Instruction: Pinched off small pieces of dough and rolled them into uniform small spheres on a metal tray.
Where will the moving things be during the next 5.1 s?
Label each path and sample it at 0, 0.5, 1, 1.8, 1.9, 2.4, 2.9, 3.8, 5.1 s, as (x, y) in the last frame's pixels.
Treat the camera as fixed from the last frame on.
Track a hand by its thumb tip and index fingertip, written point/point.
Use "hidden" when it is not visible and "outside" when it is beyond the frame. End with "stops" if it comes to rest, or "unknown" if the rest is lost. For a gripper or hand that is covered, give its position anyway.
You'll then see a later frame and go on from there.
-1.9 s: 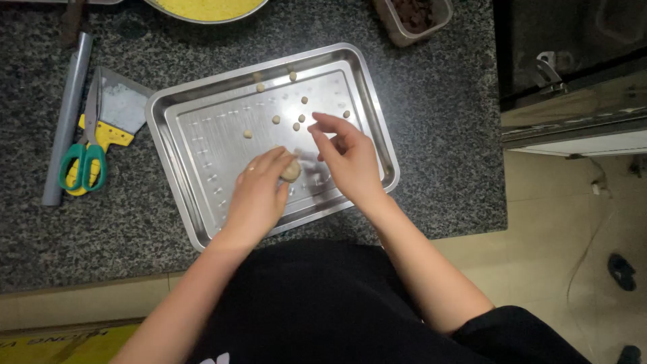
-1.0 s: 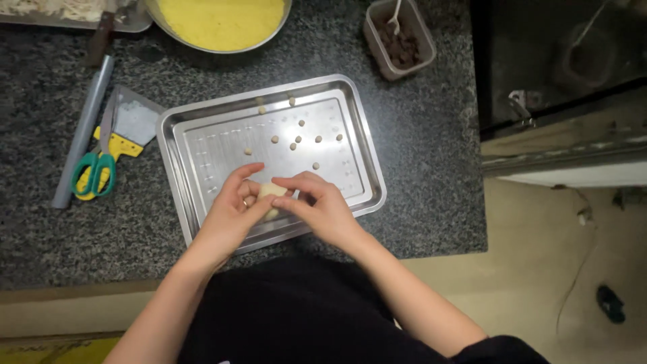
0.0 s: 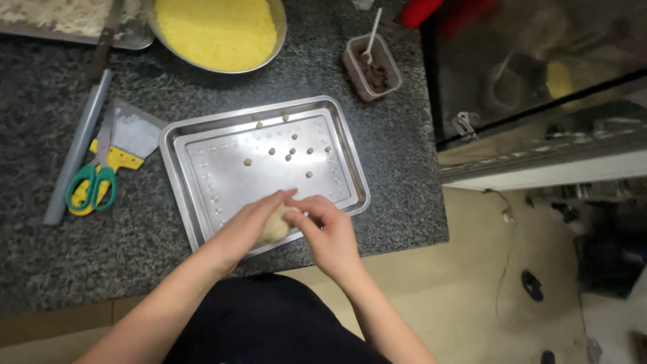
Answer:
large lump of dough: (277, 224) (297, 221) (240, 206) hidden hidden hidden hidden hidden hidden
left hand: (280, 190)/(297, 196) (305, 204)/(318, 208) (253, 201)/(260, 189) (287, 191)/(286, 182) (286, 190)/(284, 181) (295, 180)/(290, 176) (286, 181)/(284, 172) (284, 183)/(278, 178) (296, 189)/(287, 174)
right hand: (283, 215)/(284, 207) (314, 194)/(310, 195) (346, 173)/(340, 167) (295, 195)/(287, 178) (295, 192)/(288, 179) (304, 180)/(295, 175) (303, 183)/(285, 175) (298, 181)/(291, 173) (301, 187)/(292, 171)

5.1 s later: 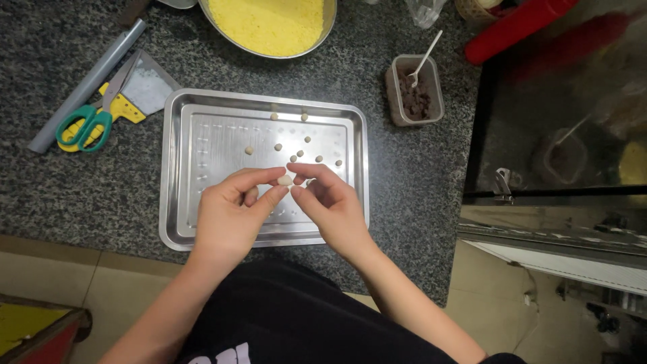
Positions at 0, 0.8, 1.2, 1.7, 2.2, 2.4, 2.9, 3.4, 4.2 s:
small dough ball: (285, 180) (292, 180) (294, 177) (286, 174) (292, 178) (291, 176) (286, 175) (299, 186) (295, 192)
left hand: (286, 191)/(283, 172) (288, 185)/(294, 181) (281, 187)/(293, 186) (283, 180)/(297, 187) (290, 190)/(302, 184) (285, 189)/(301, 189) (286, 187)/(303, 194) (290, 191)/(303, 189) (281, 189)/(296, 211)
right hand: (293, 191)/(290, 170) (295, 185)/(298, 187) (295, 181)/(302, 182) (295, 185)/(292, 179) (303, 183)/(302, 174) (296, 187)/(295, 177) (315, 182)/(303, 166) (301, 190)/(291, 171) (281, 201)/(281, 178)

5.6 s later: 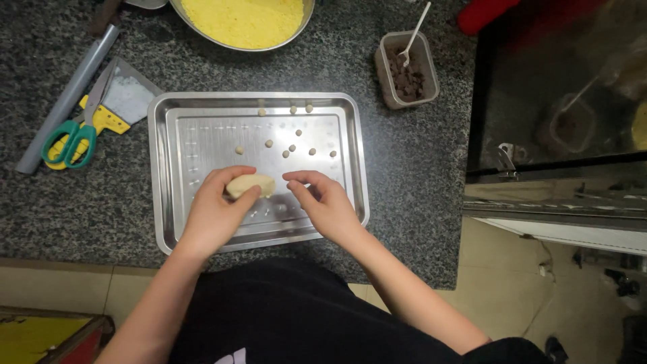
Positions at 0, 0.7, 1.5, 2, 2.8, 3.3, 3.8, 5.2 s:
large lump of dough: (251, 185) (261, 191) (274, 208) (276, 208) (275, 201) stops
left hand: (260, 194)/(256, 173) (257, 203)/(251, 165) (286, 213)/(281, 219) (287, 219)/(287, 215) (279, 199)/(280, 181) (259, 183)/(261, 174) (269, 193)/(269, 180) (269, 185)/(266, 171)
right hand: (294, 188)/(288, 180) (269, 200)/(273, 176) (282, 183)/(281, 180) (291, 168)/(290, 168) (277, 187)/(284, 190) (278, 198)/(268, 184) (271, 198)/(268, 185) (280, 189)/(277, 178)

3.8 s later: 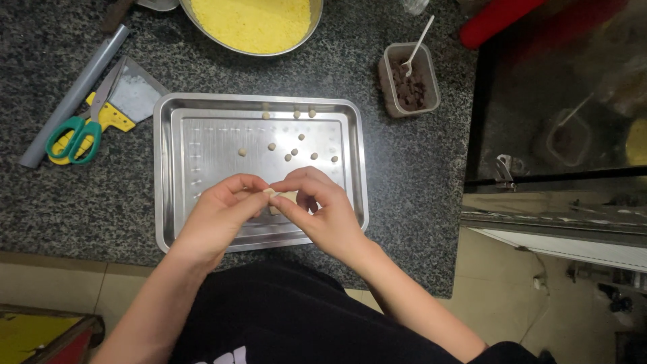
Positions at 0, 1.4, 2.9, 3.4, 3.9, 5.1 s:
small dough ball: (269, 192) (276, 185) (276, 187) (274, 189) (270, 186) (277, 181)
left hand: (272, 197)/(272, 184) (273, 189)/(269, 175) (270, 190)/(271, 176) (264, 183)/(265, 180) (272, 196)/(270, 178) (272, 189)/(287, 194)
right hand: (274, 201)/(272, 189) (283, 193)/(280, 182) (282, 193)/(280, 185) (276, 195)/(274, 185) (278, 192)/(274, 186) (283, 186)/(286, 183)

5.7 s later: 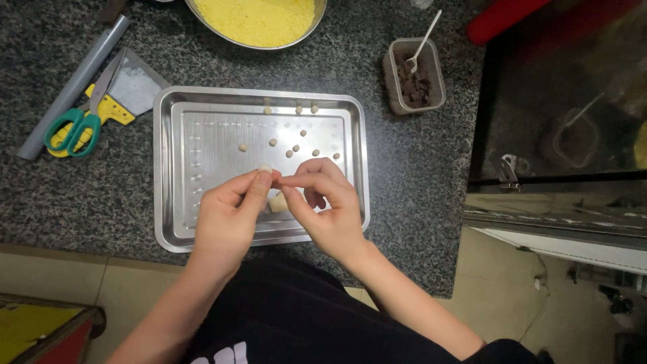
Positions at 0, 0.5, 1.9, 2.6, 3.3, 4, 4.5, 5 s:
large lump of dough: (279, 202) (279, 202) (297, 201) (284, 201) (294, 197) (299, 212) (281, 216) (281, 216)
small dough ball: (266, 169) (285, 177) (354, 112) stops
left hand: (263, 177)/(281, 181) (278, 187)/(294, 179) (290, 216)/(299, 191) (299, 215)/(301, 175) (298, 206)/(297, 201) (296, 212)/(300, 224) (279, 212)/(287, 200) (282, 197)/(291, 187)
right hand: (283, 189)/(278, 180) (292, 178)/(282, 162) (337, 170)/(332, 158) (290, 196)/(291, 191) (298, 193)/(291, 173) (306, 173)/(302, 173) (309, 182)/(317, 182) (297, 192)/(297, 184)

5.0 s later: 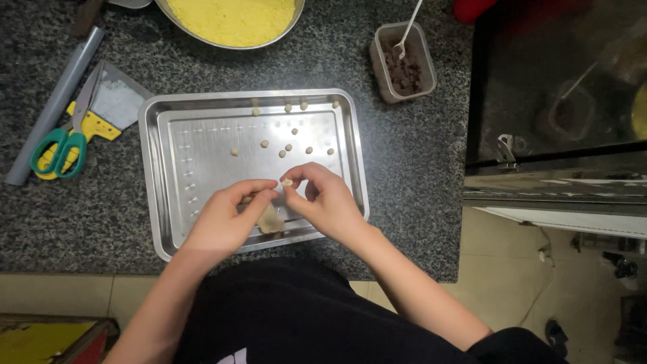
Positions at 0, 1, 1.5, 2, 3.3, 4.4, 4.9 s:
small dough ball: (287, 183) (276, 187) (275, 181) (274, 184) hidden (265, 181) (268, 182)
left hand: (270, 198)/(278, 186) (265, 187)/(270, 179) (269, 190)/(266, 182) (274, 191)/(270, 178) (261, 182)/(268, 183) (257, 181)/(255, 163) (252, 175)/(265, 177)
right hand: (285, 191)/(284, 183) (283, 185)/(268, 178) (281, 189)/(267, 171) (282, 193)/(269, 162) (282, 184)/(268, 183) (276, 187)/(275, 183) (272, 186)/(271, 179)

